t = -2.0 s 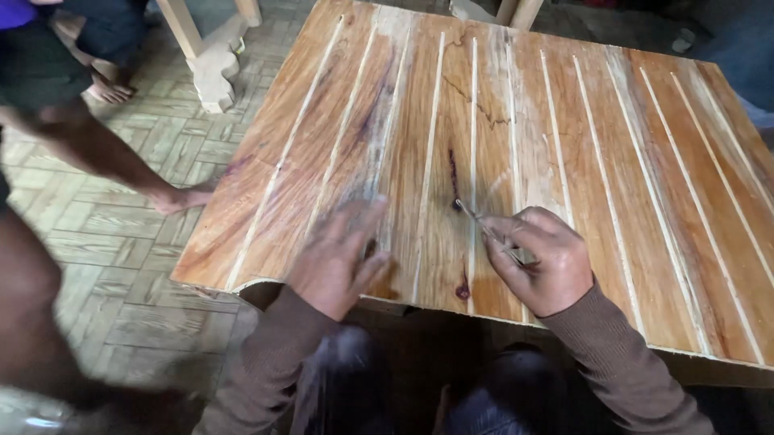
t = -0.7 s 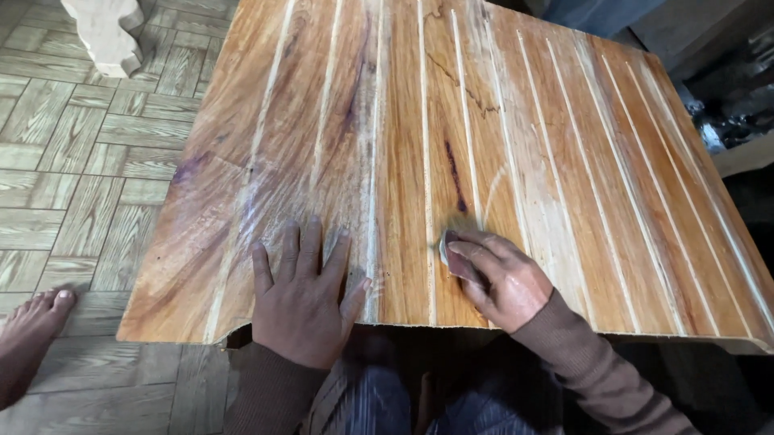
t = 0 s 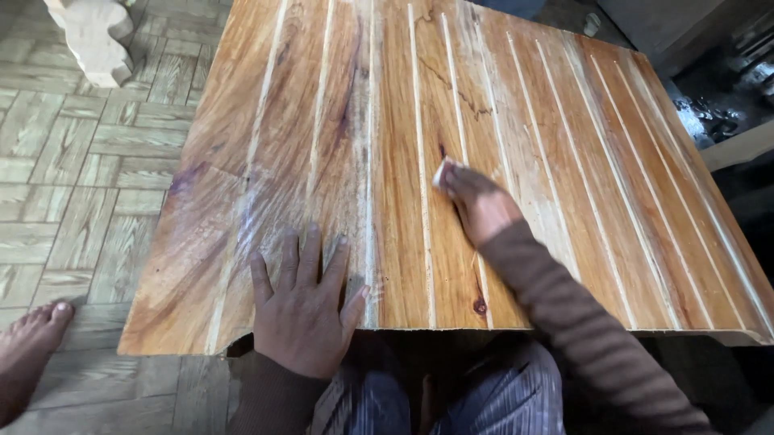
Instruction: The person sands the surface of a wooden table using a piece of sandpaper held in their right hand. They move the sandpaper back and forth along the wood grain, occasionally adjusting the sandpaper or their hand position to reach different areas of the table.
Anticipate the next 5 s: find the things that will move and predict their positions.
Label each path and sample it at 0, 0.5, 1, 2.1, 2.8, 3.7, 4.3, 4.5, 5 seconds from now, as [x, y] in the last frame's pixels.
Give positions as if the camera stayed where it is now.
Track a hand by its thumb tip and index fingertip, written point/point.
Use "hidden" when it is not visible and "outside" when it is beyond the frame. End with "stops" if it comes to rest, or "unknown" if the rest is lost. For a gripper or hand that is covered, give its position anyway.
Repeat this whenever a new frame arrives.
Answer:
folded piece of reddish-brown sandpaper: [445, 176] [433, 182] [438, 220] [452, 291] [437, 276] [445, 149] [438, 142] [430, 120] [428, 176]
left hand: [365, 289]/[343, 246] [368, 266]/[349, 219] [372, 265]/[352, 212] [368, 268]/[350, 220] [369, 269]/[346, 222] [369, 274]/[348, 223] [372, 275]/[346, 219] [368, 276]/[344, 220] [375, 269]/[349, 215]
right hand: [453, 194]/[444, 178] [451, 199]/[430, 189] [452, 220]/[438, 201] [461, 319]/[447, 292] [449, 297]/[437, 273] [444, 166]/[446, 156] [448, 163]/[436, 149] [436, 139]/[434, 130] [444, 197]/[428, 179]

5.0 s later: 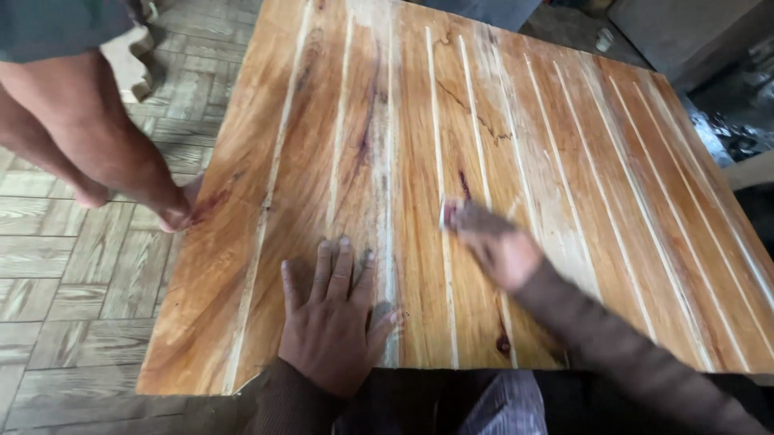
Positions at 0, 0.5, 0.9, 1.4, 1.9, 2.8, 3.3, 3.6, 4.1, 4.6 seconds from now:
folded piece of reddish-brown sandpaper: [450, 214] [461, 272] [446, 149] [470, 288] [548, 297] [460, 206] [470, 287] [449, 153] [468, 267] [458, 287]
left hand: [396, 313]/[370, 257] [395, 318]/[367, 259] [395, 312]/[368, 255] [415, 325]/[390, 255] [567, 314]/[552, 298] [422, 228]/[452, 208] [437, 306]/[468, 273] [429, 175]/[450, 158] [424, 293]/[472, 254] [435, 299]/[455, 272]
right hand: [467, 236]/[450, 217] [476, 291]/[457, 270] [455, 165]/[451, 159] [487, 310]/[465, 295] [553, 301]/[535, 290] [526, 378]/[515, 333] [513, 373]/[506, 327] [519, 373]/[508, 328] stops

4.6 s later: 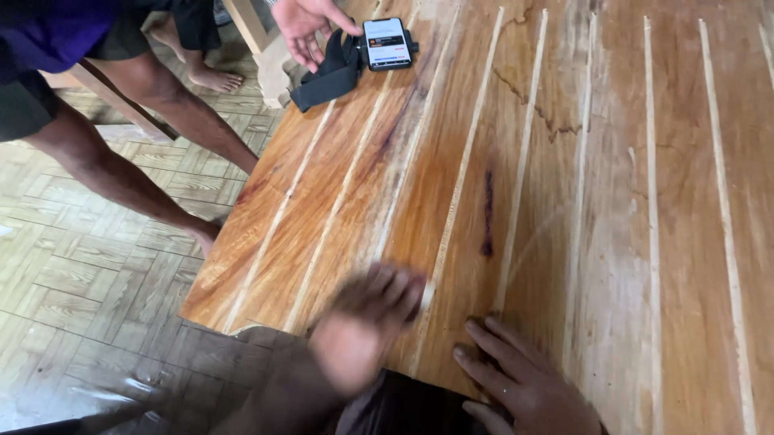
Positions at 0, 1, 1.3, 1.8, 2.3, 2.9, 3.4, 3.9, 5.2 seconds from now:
folded piece of reddish-brown sandpaper: [420, 294] [436, 271] [446, 196] [440, 201] [407, 330] [415, 296] [434, 164] [457, 268] [440, 264]
left hand: [394, 300]/[417, 277] [378, 297]/[438, 264] [421, 223]/[455, 193] [399, 225]/[434, 203] [383, 354]/[412, 320] [361, 308]/[424, 286] [413, 178]/[437, 165] [388, 279]/[457, 254] [437, 254]/[441, 250]
right hand: [461, 401]/[456, 351] [465, 397]/[459, 346] [467, 404]/[459, 352] [469, 403]/[460, 350] [468, 407]/[457, 354] [468, 411]/[459, 358] [467, 405]/[459, 356] [471, 405]/[462, 353] [491, 387]/[526, 299]

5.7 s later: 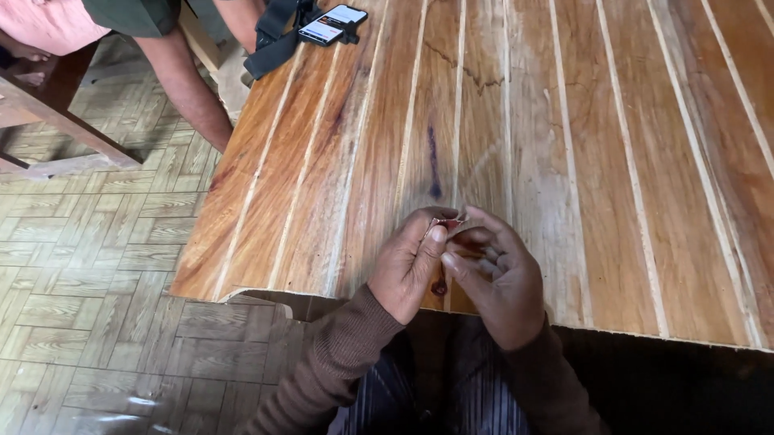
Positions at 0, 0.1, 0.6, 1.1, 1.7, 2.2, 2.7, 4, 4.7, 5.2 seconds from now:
folded piece of reddish-brown sandpaper: [449, 225] [454, 233] [451, 245] [395, 210] hidden hidden hidden hidden hidden hidden
left hand: [442, 223]/[457, 226] [444, 231]/[464, 235] [455, 247]/[450, 221] [402, 214]/[381, 215] [401, 152]/[403, 128] [398, 175]/[404, 155] [413, 121]/[414, 96] [403, 186]/[412, 163] [403, 173]/[411, 144] [418, 130]/[420, 107]
right hand: [448, 258]/[473, 206] [449, 259]/[475, 216] [456, 263]/[468, 237] [481, 273]/[505, 228] [470, 318]/[473, 284] [475, 310]/[476, 279] [477, 313]/[480, 283] [476, 316]/[479, 291] [481, 314]/[484, 288] [615, 273]/[633, 250]

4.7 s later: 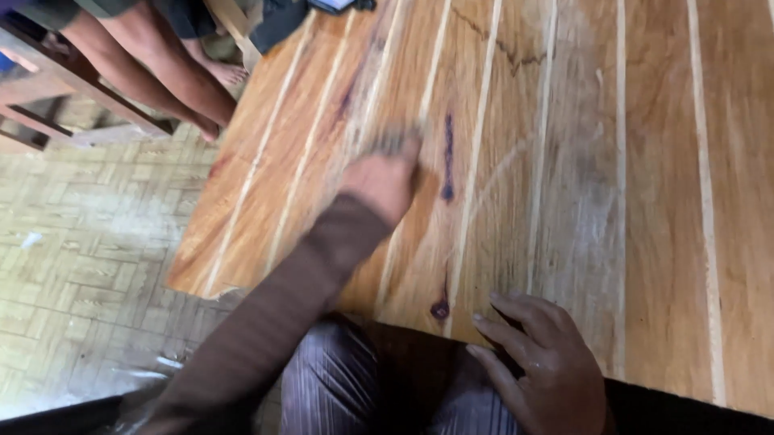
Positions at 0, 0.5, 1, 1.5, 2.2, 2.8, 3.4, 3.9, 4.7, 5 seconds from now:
folded piece of reddish-brown sandpaper: hidden hidden hidden hidden hidden hidden hidden hidden [363, 279] [331, 259]
left hand: [404, 168]/[415, 133] [427, 115]/[431, 87] [439, 5]/outside [389, 216]/[403, 181] [421, 109]/[428, 84] [403, 179]/[415, 152] [396, 196]/[416, 157] [431, 115]/[432, 94] [351, 290]/[364, 251] [305, 261]/[319, 248]
right hand: [472, 348]/[478, 319] [652, 313]/[680, 287] [667, 316]/[677, 297] [660, 307]/[671, 290] [654, 312]/[665, 299] [651, 306]/[664, 288] [659, 316]/[674, 300] [652, 300]/[667, 284] [522, 330]/[533, 307] [493, 339]/[505, 306]

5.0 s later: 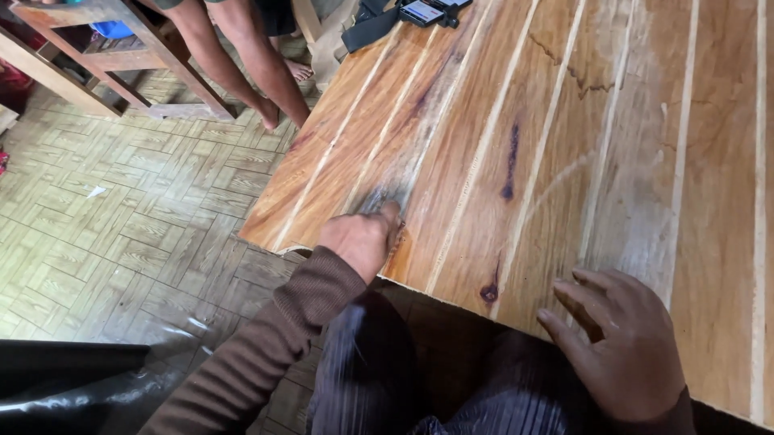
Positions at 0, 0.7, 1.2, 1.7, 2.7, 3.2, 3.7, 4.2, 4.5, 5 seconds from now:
left hand: [374, 227]/[388, 218] [453, 78]/[463, 60] [376, 224]/[397, 202] [443, 102]/[452, 92] [430, 136]/[439, 115] [432, 124]/[444, 107] [401, 192]/[412, 181] [426, 140]/[432, 123] [379, 226]/[396, 217] [461, 58]/[472, 50]

